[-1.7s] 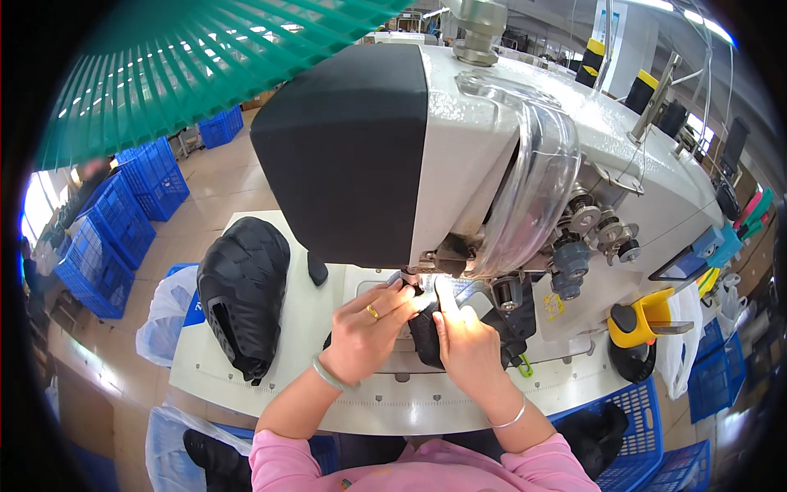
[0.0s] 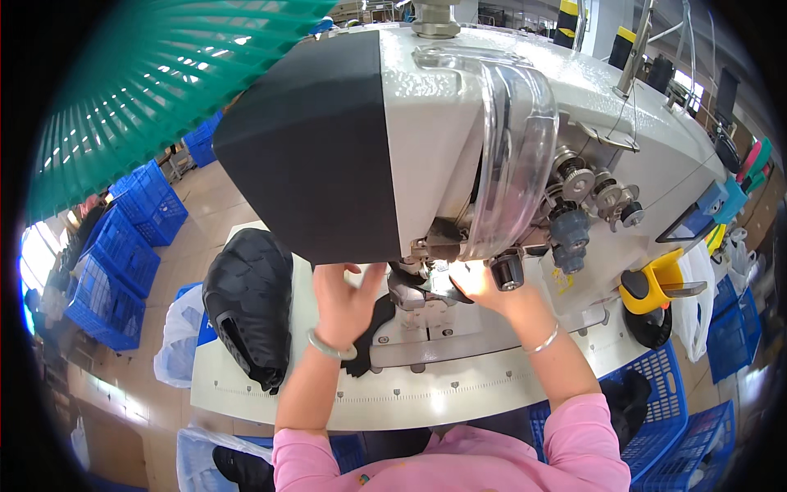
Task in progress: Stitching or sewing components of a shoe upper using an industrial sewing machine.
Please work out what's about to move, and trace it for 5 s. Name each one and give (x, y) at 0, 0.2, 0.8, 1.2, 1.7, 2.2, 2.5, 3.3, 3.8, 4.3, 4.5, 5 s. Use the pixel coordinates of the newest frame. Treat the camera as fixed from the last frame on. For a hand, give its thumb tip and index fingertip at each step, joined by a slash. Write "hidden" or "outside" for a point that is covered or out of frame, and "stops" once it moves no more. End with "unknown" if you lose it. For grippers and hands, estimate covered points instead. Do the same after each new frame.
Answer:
black shoe upper: (453, 289) (440, 289) (408, 272) (412, 265) (300, 265) (427, 385) (429, 389) (426, 394) (295, 386) (255, 305) stops
green-handled thread snips: (527, 334) (527, 334) (527, 334) (527, 334) (527, 334) (527, 334) (527, 334) (527, 334) (527, 334) (528, 309) stops
left hand: (381, 265)/(383, 256) (388, 253)/(394, 252) (390, 253)/(394, 245) (387, 246)/(395, 228) (280, 252)/(274, 236) (413, 339)/(414, 354) (410, 333)/(423, 344) (409, 366)/(418, 357) (250, 346)/(252, 338) (208, 286)/(202, 272) (199, 296)/(192, 276) (246, 308)/(239, 281)
right hand: (450, 281)/(450, 260) (454, 300)/(441, 267) (460, 289)/(450, 270) (462, 285)/(456, 271) (443, 318)/(426, 291) (430, 341)/(417, 350) (442, 326)/(436, 351) (436, 335)/(437, 357) (470, 349)/(460, 332) (524, 338)/(526, 307) (557, 336)/(560, 323) (668, 322)/(673, 309)

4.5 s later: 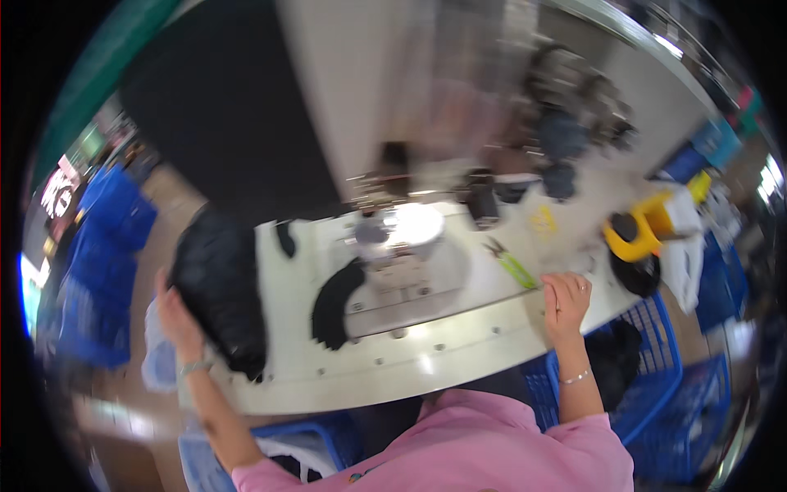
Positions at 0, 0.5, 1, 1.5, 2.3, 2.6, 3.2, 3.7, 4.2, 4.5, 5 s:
black shoe upper: hidden hidden (689, 285) (463, 302) (419, 272) (423, 278) (427, 269) (425, 266) (427, 258) (444, 247) (448, 256)
curved black fabric strip: hidden hidden hidden (314, 268) (367, 276) (370, 270) (375, 268) (369, 289) (375, 284) (372, 285) (373, 302)
left hand: (170, 290)/(160, 270) (212, 293)/(201, 266) (320, 296)/(319, 271) (324, 278)/(311, 250) (388, 293)/(394, 263) (386, 288)/(393, 258) (390, 282)/(396, 255) (382, 281)/(389, 260) (385, 275)/(395, 248) (388, 270)/(393, 244) (386, 268)/(390, 252)
right hand: (546, 288)/(547, 274) (657, 272)/(661, 259) (687, 313)/(699, 303) (506, 287)/(492, 270) (463, 282)/(434, 264) (471, 282)/(436, 261) (480, 264)/(437, 255) (471, 267)/(427, 258) (474, 250)/(437, 244) (431, 298)/(414, 266) (421, 287)/(414, 254)

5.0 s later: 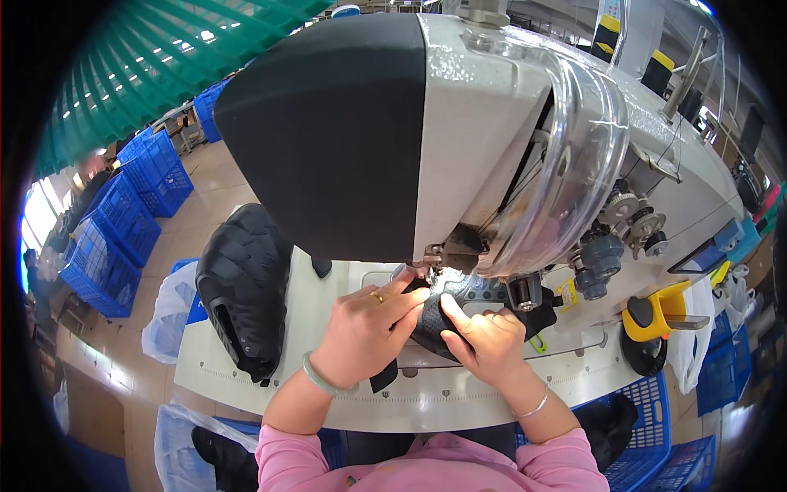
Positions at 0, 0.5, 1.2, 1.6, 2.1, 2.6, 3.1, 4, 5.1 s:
black shoe upper: (473, 310) (473, 308) (461, 314) (457, 306) (458, 298) (460, 300) (458, 296) stops
curved black fabric strip: (396, 338) (399, 339) (419, 345) (435, 340) (446, 329) (453, 339) (456, 331) (452, 323) (451, 321)
left hand: (415, 311)/(422, 296) (419, 314)/(422, 297) (382, 328)/(420, 304) (389, 332)/(427, 303) (401, 314)/(427, 294) (408, 325)/(427, 305) (408, 323)/(431, 297) (409, 319)/(424, 297) (407, 326)/(428, 299)
right hand: (442, 333)/(443, 302) (446, 325)/(446, 296) (461, 307)/(464, 298) (460, 302)/(463, 283) (467, 321)/(449, 305) (458, 347)/(452, 324) (451, 332)/(449, 313) (461, 325)/(451, 307) (460, 326)/(449, 303)

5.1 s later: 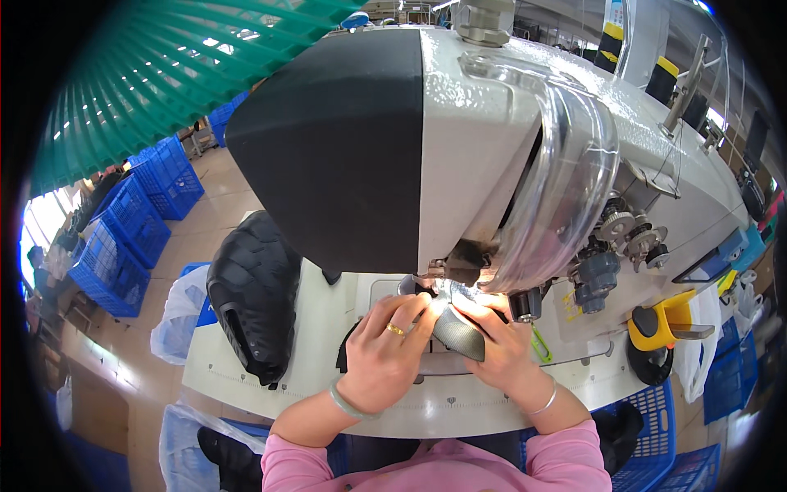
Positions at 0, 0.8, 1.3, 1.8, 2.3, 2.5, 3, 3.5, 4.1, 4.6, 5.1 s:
curved black fabric strip: (456, 331) (460, 315) (451, 331) (449, 318) (454, 321) (451, 337) (453, 332) (451, 326) (448, 325) (450, 309) (443, 329)
left hand: (413, 335)/(434, 310) (426, 314)/(434, 301) (412, 330)/(434, 308) (419, 321)/(435, 304) (423, 329)/(432, 311) (418, 342)/(435, 317) (418, 338)/(435, 312) (414, 332)/(431, 309) (416, 329)/(433, 306) (432, 307)/(437, 293) (415, 333)/(430, 314)
right hand: (465, 336)/(455, 313) (451, 343)/(445, 316) (456, 341)/(448, 322) (437, 341)/(441, 314) (443, 350)/(443, 334) (460, 352)/(449, 332) (458, 348)/(460, 346) (455, 348)/(447, 322) (449, 342)/(445, 317) (440, 342)/(437, 322) (461, 349)/(451, 330)

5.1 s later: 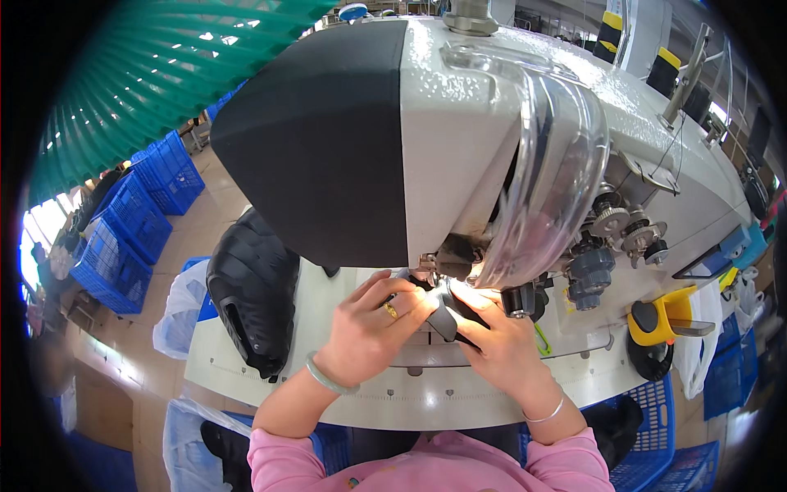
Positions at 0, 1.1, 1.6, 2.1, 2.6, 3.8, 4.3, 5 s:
black shoe upper: (465, 305) (471, 304) (465, 305) (475, 310) (475, 313) (455, 305) (458, 296) (421, 275)
curved black fabric strip: (441, 320) (440, 310) (438, 303) (439, 301) (433, 294) (426, 279) hidden hidden
left hand: (413, 324)/(428, 305) (411, 318)/(426, 302) (410, 318)/(429, 300) (410, 318)/(431, 300) (412, 308)/(426, 297) (411, 297)/(423, 286) (414, 296)/(420, 287) (403, 253)/(403, 253)
right hand: (460, 340)/(449, 321) (455, 332)/(448, 317) (467, 319)/(470, 293) (460, 313)/(457, 283) (454, 316)/(459, 280) (456, 294)/(477, 276) (451, 291)/(459, 269) (470, 303)/(460, 282)

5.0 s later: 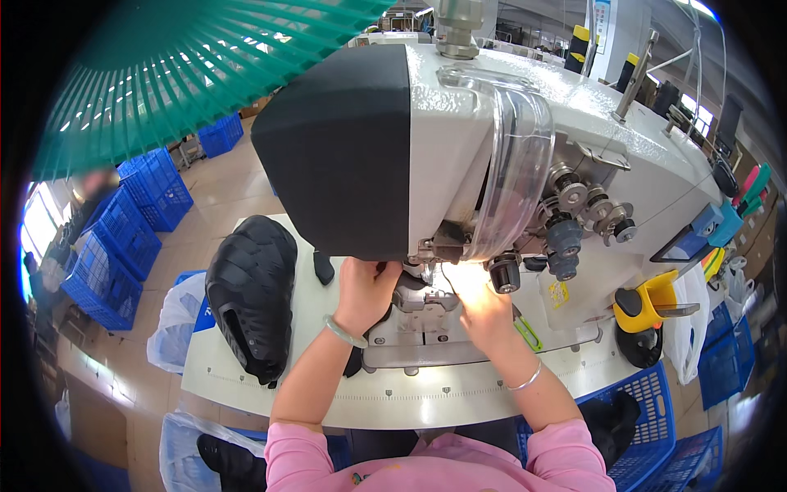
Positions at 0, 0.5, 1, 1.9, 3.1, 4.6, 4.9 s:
black shoe upper: (414, 278) (415, 273) (358, 305) (421, 393) (433, 408) (435, 409) (439, 404)
curved black fabric strip: hidden hidden hidden (417, 341) (444, 365) (437, 368) (444, 362)
left hand: (396, 257)/(396, 258) (393, 248)/(404, 233) (336, 277)/(327, 269) (425, 357)/(430, 352) (432, 367)/(444, 369) (437, 386)/(443, 378) (426, 368)/(443, 368)
right hand: (462, 303)/(452, 282) (468, 286)/(465, 271) (426, 320)/(412, 291) (444, 339)/(437, 355) (457, 371)/(441, 370) (457, 373)/(443, 374) (470, 360)/(455, 365)

